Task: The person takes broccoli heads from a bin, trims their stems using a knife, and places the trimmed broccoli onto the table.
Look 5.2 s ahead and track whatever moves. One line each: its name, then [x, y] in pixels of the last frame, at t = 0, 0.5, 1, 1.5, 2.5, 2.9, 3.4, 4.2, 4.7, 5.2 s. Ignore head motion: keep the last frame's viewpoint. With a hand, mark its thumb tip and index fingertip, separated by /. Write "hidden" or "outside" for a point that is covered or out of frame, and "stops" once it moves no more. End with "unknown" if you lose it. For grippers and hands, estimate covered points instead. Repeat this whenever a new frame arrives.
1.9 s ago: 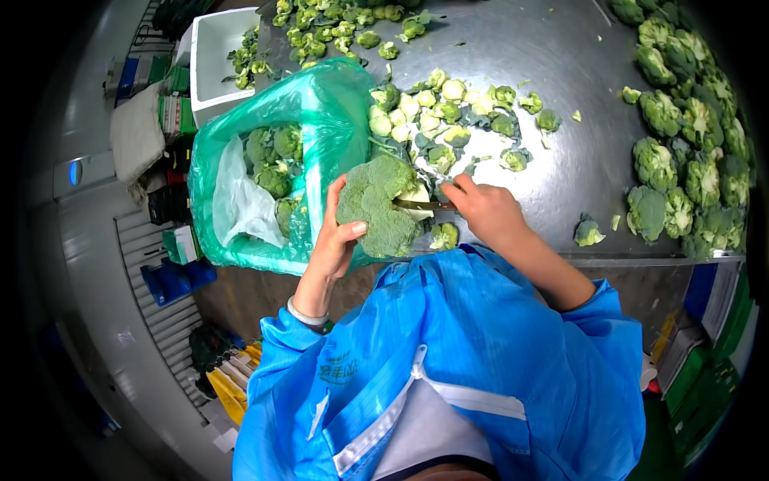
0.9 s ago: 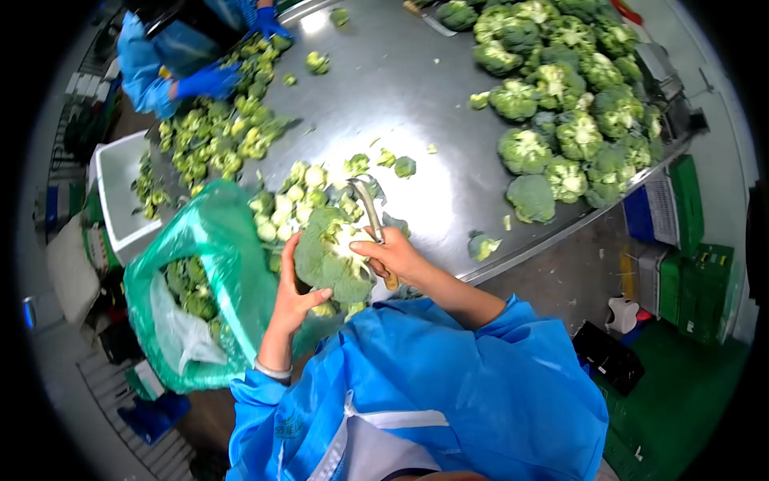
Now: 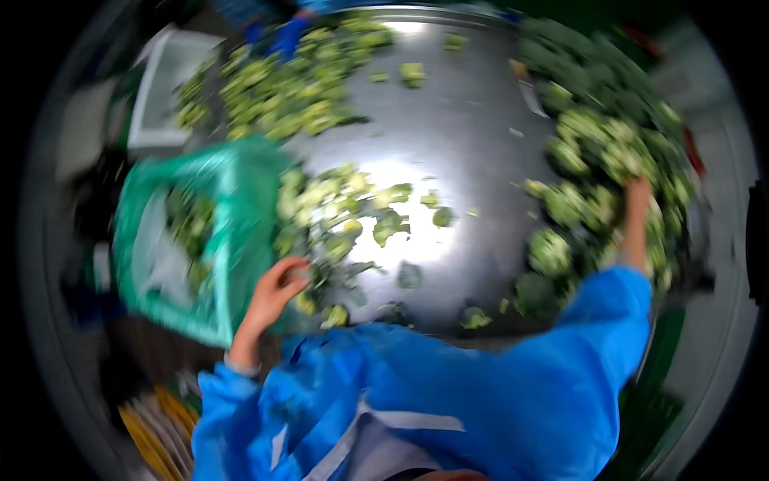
curved knife: hidden hidden [349, 285] [232, 296] [300, 296] [321, 293] [320, 292] [318, 290] hidden hidden
broccoli head: hidden [201, 212] [170, 228] [216, 303] [217, 317] [209, 314] [217, 306] [304, 312] [584, 223] [568, 229]
left hand: [305, 282]/[305, 263] [193, 229]/[179, 220] [166, 231]/[168, 218] [212, 303]/[216, 278] [241, 325]/[209, 291] [216, 311]/[198, 273] [217, 292]/[208, 261] [284, 280]/[293, 268] [244, 258]/[254, 241] [198, 257]/[187, 232]
right hand: [628, 177]/[634, 174] [519, 241]/[517, 228] [350, 291]/[342, 281] [257, 286]/[233, 266] [328, 304]/[305, 289] [330, 300]/[314, 288] [361, 272]/[347, 259] [314, 317]/[315, 276] [567, 242]/[590, 234] [574, 239]/[587, 224]

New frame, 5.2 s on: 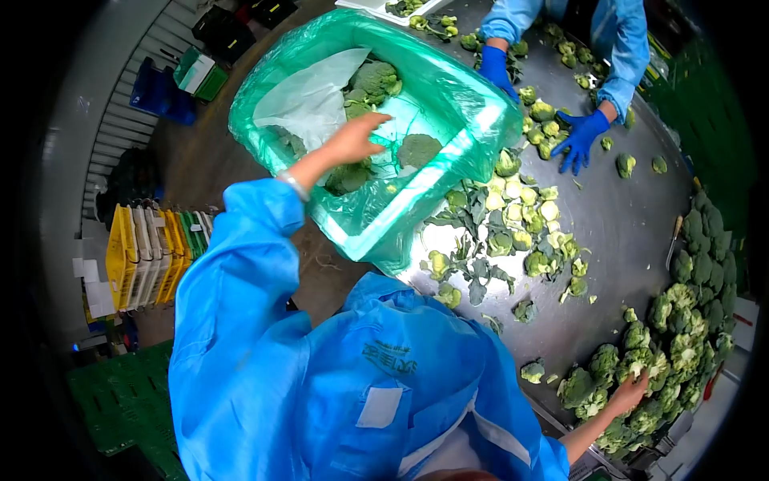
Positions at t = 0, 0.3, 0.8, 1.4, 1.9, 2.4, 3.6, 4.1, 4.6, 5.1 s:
curved knife: hidden hidden [494, 235] [538, 269] [567, 292] hidden [487, 206] [519, 176] [492, 258] [466, 251]
broccoli head: [418, 153] [427, 147] [396, 147] [459, 281] [537, 316] [609, 399] hidden hidden hidden hidden
broccoli head: [358, 105] [358, 105] [358, 105] [358, 105] hidden hidden [363, 132] [440, 194] [429, 228] [429, 239]
left hand: [382, 148]/[391, 116] [431, 163]/[430, 129] [366, 170]/[380, 104] [425, 313]/[443, 246] [512, 332]/[544, 275] [455, 169]/[459, 136] [335, 153]/[343, 124] [408, 210]/[408, 156] [415, 216]/[431, 221] [427, 247]/[426, 216]
right hand: [635, 374]/[648, 370] [588, 326]/[597, 308] [502, 253]/[500, 228] [504, 293]/[501, 279] [536, 317]/[551, 294] [599, 407]/[603, 414] [464, 224]/[472, 202] [467, 201]/[492, 181] [506, 269]/[513, 251] [482, 265]/[483, 265]

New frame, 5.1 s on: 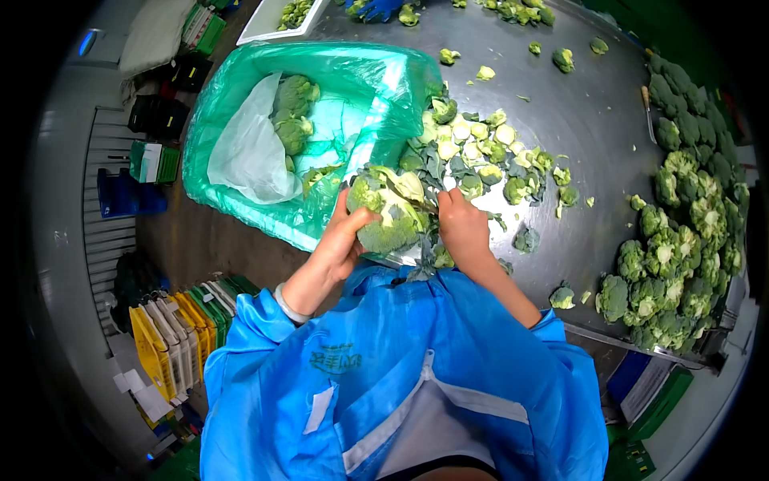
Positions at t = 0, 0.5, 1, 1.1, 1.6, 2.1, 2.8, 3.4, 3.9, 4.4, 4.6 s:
curved knife: [425, 206] [424, 207] [423, 208] [441, 199] [533, 152] [452, 195] [454, 208] [454, 214] [494, 171] [500, 184] [486, 194]
broccoli head: [388, 210] [342, 201] [382, 211] [389, 209] [432, 197] [416, 170] [422, 165] [447, 181] [450, 161] [421, 171] [460, 193]
left hand: [376, 217]/[370, 190] [343, 224]/[316, 171] [374, 234]/[356, 173] [376, 229]/[359, 171] [390, 215]/[397, 148] [395, 223]/[349, 138] [387, 191]/[373, 128] [415, 203]/[419, 138] [410, 160]/[412, 127] [368, 149]/[391, 155] [396, 155]/[414, 165]
right hand: [448, 212]/[447, 211] [479, 212]/[468, 200] [457, 214]/[449, 198] [482, 217]/[478, 198] [499, 180]/[500, 180] [473, 224]/[467, 207] [482, 223]/[473, 204] [494, 220]/[491, 211] [479, 203]/[485, 195] [497, 206]/[505, 181] [467, 211]/[475, 180]

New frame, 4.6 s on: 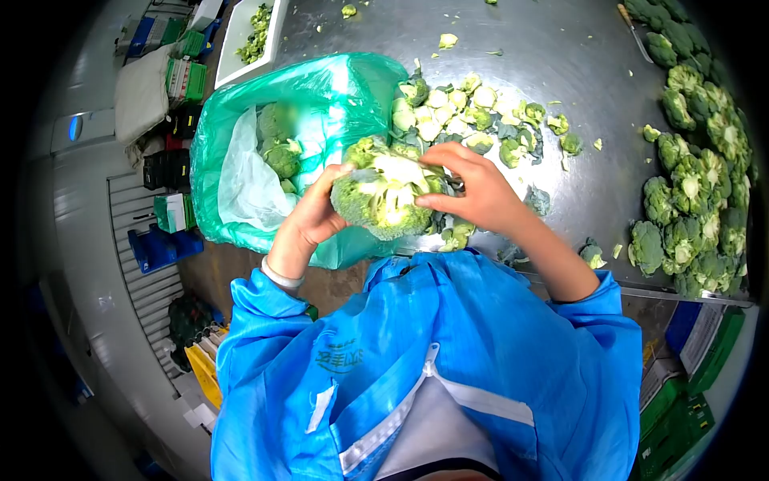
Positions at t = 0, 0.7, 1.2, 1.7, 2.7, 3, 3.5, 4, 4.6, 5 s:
curved knife: [442, 174] [443, 184] [439, 210] [449, 181] [433, 205] [444, 191] [461, 183] [585, 168] [669, 148] [699, 141]
broccoli head: [387, 189] [374, 174] [396, 186] [374, 169] [399, 203] [400, 195] [413, 210] [548, 171] [740, 163] hidden
left hand: [345, 162]/[374, 163] [333, 164]/[366, 159] [378, 190]/[376, 158] [327, 150]/[376, 155] [364, 178]/[396, 192] [374, 170]/[402, 189] [384, 187]/[408, 202] [437, 202]/[440, 180] [305, 180]/[313, 169] [277, 168]/[276, 157]
right hand: [422, 199]/[429, 162] [482, 198]/[465, 186] [487, 211]/[472, 208] [491, 178]/[474, 159] [480, 187]/[476, 178] [486, 189]/[480, 173] [452, 213]/[448, 200] [551, 187]/[571, 172] unknown

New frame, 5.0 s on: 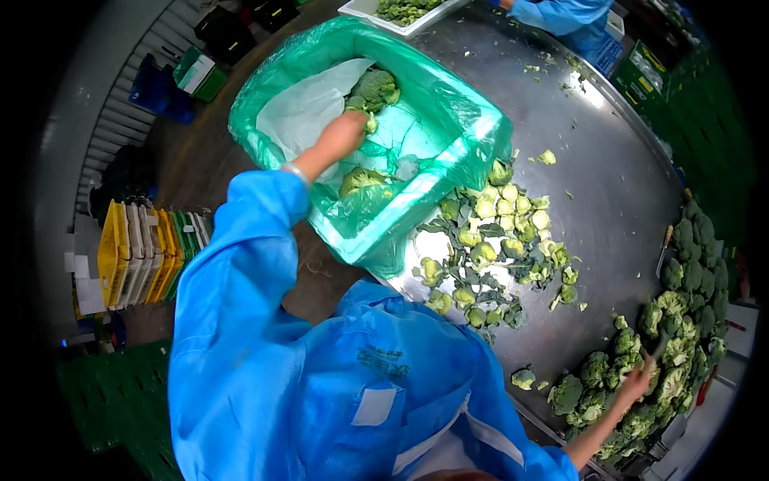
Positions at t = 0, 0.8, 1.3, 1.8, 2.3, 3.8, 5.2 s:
curved knife: [655, 351] [458, 179] [544, 236] [497, 291] hidden hidden [496, 297]
broccoli head: [374, 90] [381, 126] [464, 220] [473, 268] [448, 225] [445, 259] [447, 263]
left hand: [359, 133]/[366, 123] [366, 147]/[369, 79] [462, 265]/[445, 195] [484, 279]/[479, 243] [449, 264]/[458, 180] [429, 296]/[476, 284] [465, 278]/[467, 248]
right hand: [638, 369]/[646, 356] [426, 197]/[453, 165] [500, 248]/[515, 238] [520, 310]/[527, 294] [524, 316]/[522, 301] [499, 309]/[499, 301] [522, 313]/[523, 297]

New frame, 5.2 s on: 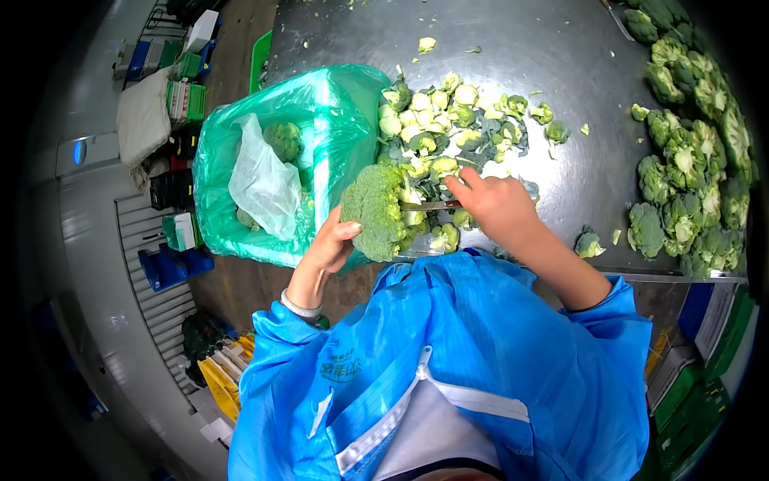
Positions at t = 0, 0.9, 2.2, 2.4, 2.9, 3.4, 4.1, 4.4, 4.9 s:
curved knife: [430, 206] [478, 158] [623, 146] [517, 149] [314, 154] [429, 157] [415, 194] [385, 202] [405, 172]
broccoli head: [382, 213] [436, 185] hidden hidden hidden hidden hidden hidden hidden
broccoli head: hidden hidden [316, 206] [310, 212] [260, 187] [356, 201] [310, 205] [320, 214] [395, 199]
left hand: [356, 223]/[374, 190] [395, 176]/[412, 175] [309, 224]/[320, 193] [308, 221]/[311, 196] [256, 203]/[240, 175] [336, 210]/[344, 180] [332, 230]/[279, 205] [346, 237]/[295, 213] [403, 231]/[361, 170]
right hand: [474, 197]/[458, 183] [471, 198]/[475, 161] [625, 156]/[624, 133] [519, 155]/[505, 132] [307, 190]/[308, 135] [415, 183]/[418, 163] [443, 194]/[413, 178] [424, 191]/[398, 173] [405, 205]/[413, 171]

